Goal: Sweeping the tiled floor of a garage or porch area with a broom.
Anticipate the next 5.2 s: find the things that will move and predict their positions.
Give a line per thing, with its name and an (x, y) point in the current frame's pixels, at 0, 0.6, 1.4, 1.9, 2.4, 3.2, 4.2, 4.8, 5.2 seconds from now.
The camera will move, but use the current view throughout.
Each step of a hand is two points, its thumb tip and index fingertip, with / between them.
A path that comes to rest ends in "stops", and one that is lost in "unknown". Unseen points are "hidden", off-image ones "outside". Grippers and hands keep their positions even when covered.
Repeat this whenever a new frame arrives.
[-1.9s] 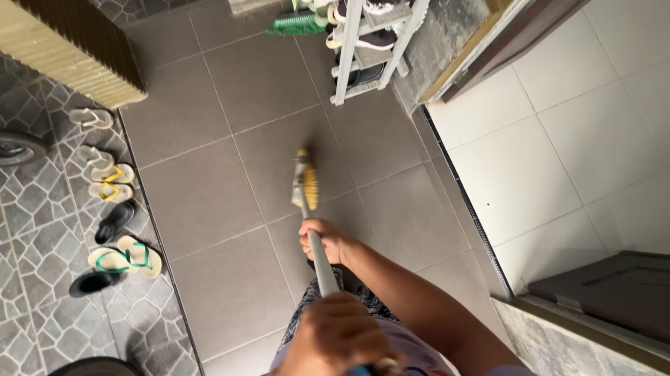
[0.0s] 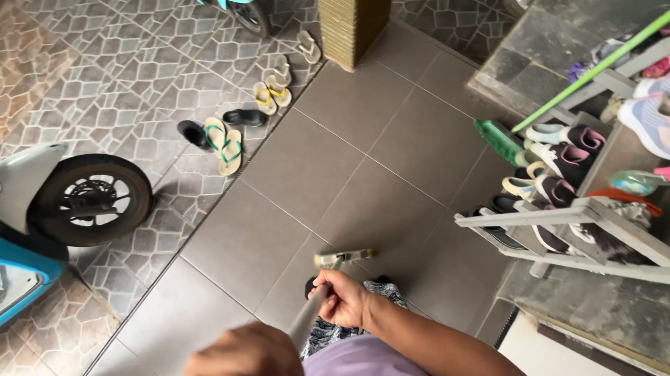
grey-handled broom with yellow bristles: (326, 288) (258, 221) (204, 195) (232, 158) (162, 129) outside outside outside outside
left hand: outside outside (114, 225)/(108, 237) unknown
right hand: (314, 279)/(324, 281) (280, 201)/(293, 207) (234, 210)/(239, 210) (226, 149)/(231, 151) (191, 173)/(198, 172) (318, 35)/(321, 37) outside/(404, 4) outside outside

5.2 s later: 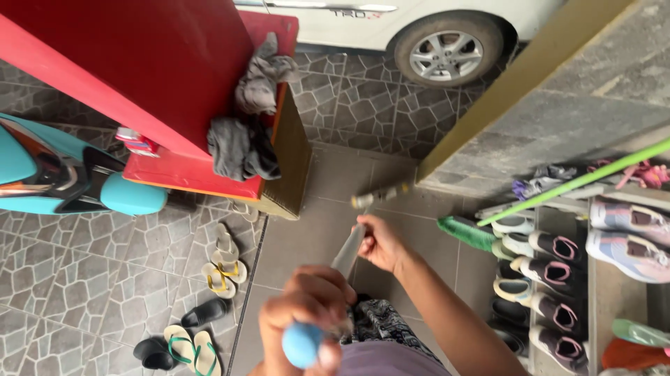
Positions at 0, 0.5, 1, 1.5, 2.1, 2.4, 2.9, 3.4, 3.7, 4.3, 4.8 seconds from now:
grey-handled broom with yellow bristles: (356, 238) (335, 179) (290, 181) (283, 165) (288, 141) (276, 131) (261, 134) (264, 119) (265, 115) (251, 120) (251, 120)
green broom: (578, 182) (578, 182) (578, 182) (578, 182) (578, 182) (578, 182) (578, 182) (578, 182) (578, 182) (578, 182) (649, 158)
dark grey cloth: (242, 149) (242, 149) (242, 149) (223, 95) (263, 67) (258, 58) (263, 77) stops
left hand: (344, 345)/(327, 323) (302, 195)/(281, 143) (276, 151)/(272, 145) (262, 118)/(242, 106) (271, 85)/(264, 82) (259, 68)/(245, 64) (245, 78)/(231, 65) (258, 65)/(234, 55) (265, 62)/(237, 52) (356, 123)/(331, 108) (516, 152)/(513, 128)
right hand: (361, 217)/(362, 228) (333, 165)/(336, 177) (262, 139)/(266, 116) (241, 51)/(248, 56) (266, 58)/(278, 44) (262, 84)/(267, 57) (285, 95)/(291, 63) (337, 117)/(345, 94) (341, 121)/(350, 97) (425, 157)/(439, 143) (639, 150)/outside

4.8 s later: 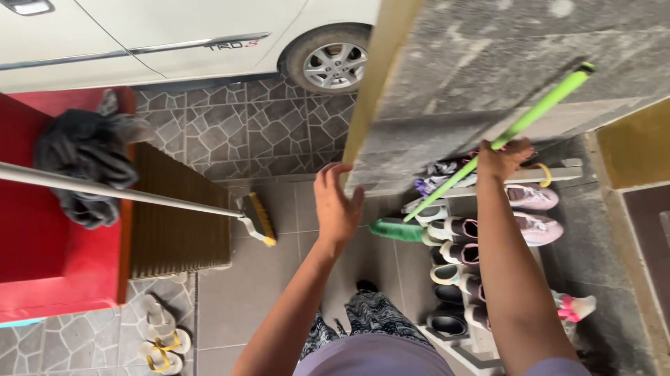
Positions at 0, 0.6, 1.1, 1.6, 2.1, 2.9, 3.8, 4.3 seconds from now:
green broom: (490, 149) (443, 220) (422, 257) (355, 254) outside outside hidden hidden
left hand: (359, 188)/(346, 167) (454, 209)/(415, 169) (438, 231)/(419, 252) (379, 267)/(371, 274) (331, 326)/(329, 347) outside outside outside
right hand: (487, 139)/(520, 136) (402, 207)/(403, 198) (383, 230)/(376, 239) (324, 238)/(320, 238) (312, 311)/(317, 308) outside outside outside

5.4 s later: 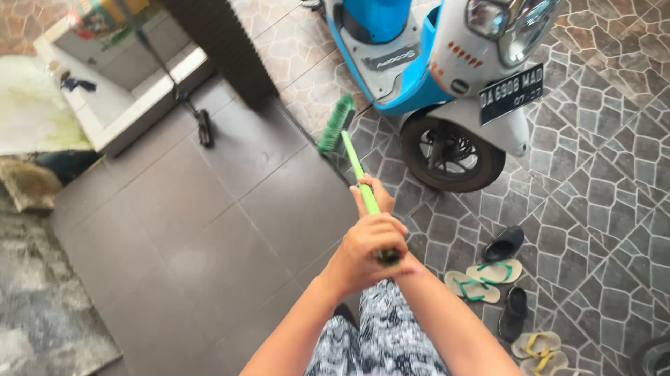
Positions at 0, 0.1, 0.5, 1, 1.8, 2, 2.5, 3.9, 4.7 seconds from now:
green broom: (365, 191) (376, 170) (440, 170) (541, 196) (617, 239) (617, 257) (562, 269) (653, 207) outside
left hand: (416, 272)/(394, 257) (428, 231)/(414, 221) (523, 218)/(502, 206) (637, 225)/(644, 202) (620, 327)/outside (610, 354)/(663, 364) (579, 299)/(629, 313) outside outside
right hand: (353, 188)/(363, 178) (363, 173)/(372, 165) (426, 180)/(432, 175) (509, 214)/(509, 209) (582, 251)/(605, 234) (582, 271)/(608, 254) (523, 262)/(517, 263) (587, 210)/(608, 204) (613, 212)/(640, 214)

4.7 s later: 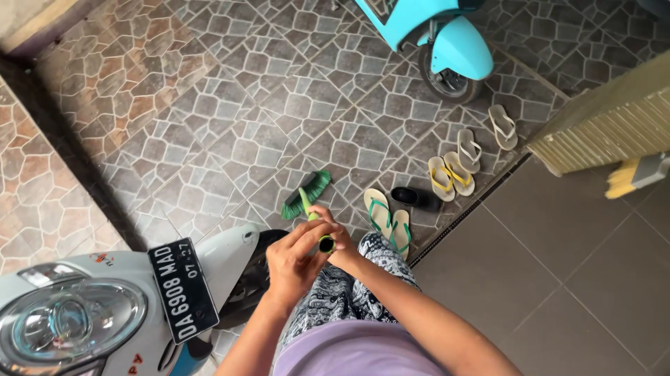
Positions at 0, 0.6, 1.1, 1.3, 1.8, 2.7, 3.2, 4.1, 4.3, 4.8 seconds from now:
green broom: (314, 219) (345, 184) (401, 131) (380, 135) (381, 104) (306, 54) (363, 32) (348, 41) (372, 69) (356, 99)
left hand: (334, 246)/(332, 226) (373, 212)/(358, 193) (391, 139)/(380, 134) (390, 125)/(375, 118) (428, 101)/(421, 75) (354, 16)/outside outside outside outside (433, 8)/(440, 29)
right hand: (311, 235)/(312, 209) (349, 176)/(349, 173) (397, 138)/(399, 139) (372, 146)/(372, 147) (370, 114)/(367, 121) (307, 76)/(311, 84) (364, 61)/(366, 63) (351, 68)/(356, 83) (370, 103)/(376, 112) (343, 122)/(349, 129)

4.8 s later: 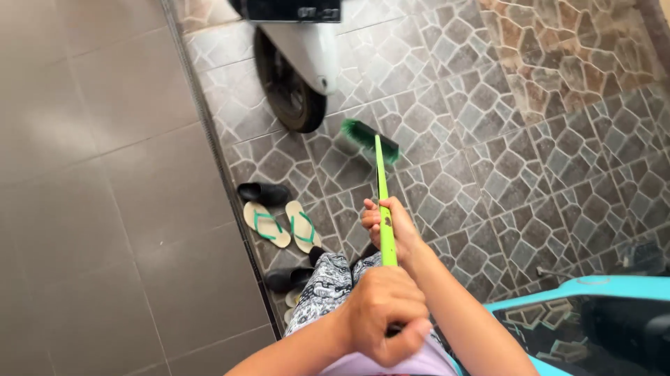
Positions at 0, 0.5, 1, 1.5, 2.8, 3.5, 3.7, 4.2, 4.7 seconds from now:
green broom: (385, 216) (340, 205) (309, 215) (298, 248) (327, 225) (315, 232) (317, 228) (319, 238) (315, 222)
cream flip-flop with green strap: (303, 227) (303, 227) (303, 227) (303, 227) (286, 205) (281, 203) (278, 218) (284, 223) (284, 223)
cream flip-flop with green strap: (266, 225) (266, 225) (266, 225) (266, 225) (266, 225) (272, 226) (283, 241) stops
black clog: (288, 279) (288, 279) (288, 279) (288, 279) (288, 279) (288, 279) (288, 279) (288, 272) (271, 224)
left hand: (427, 330)/(401, 328) (358, 265)/(349, 275) (294, 268)/(273, 258) (282, 273)/(281, 275) (322, 243)/(321, 245) (311, 240)/(310, 242) (313, 241)/(312, 243) (314, 245)/(313, 247) (309, 233)/(308, 237)
right hand: (379, 202)/(371, 206) (340, 188)/(341, 195) (322, 198)/(319, 212) (293, 247)/(314, 247) (291, 212)/(293, 208) (280, 214)/(281, 208) (286, 227)/(284, 223) (305, 269)/(287, 258) (279, 203)/(268, 208)

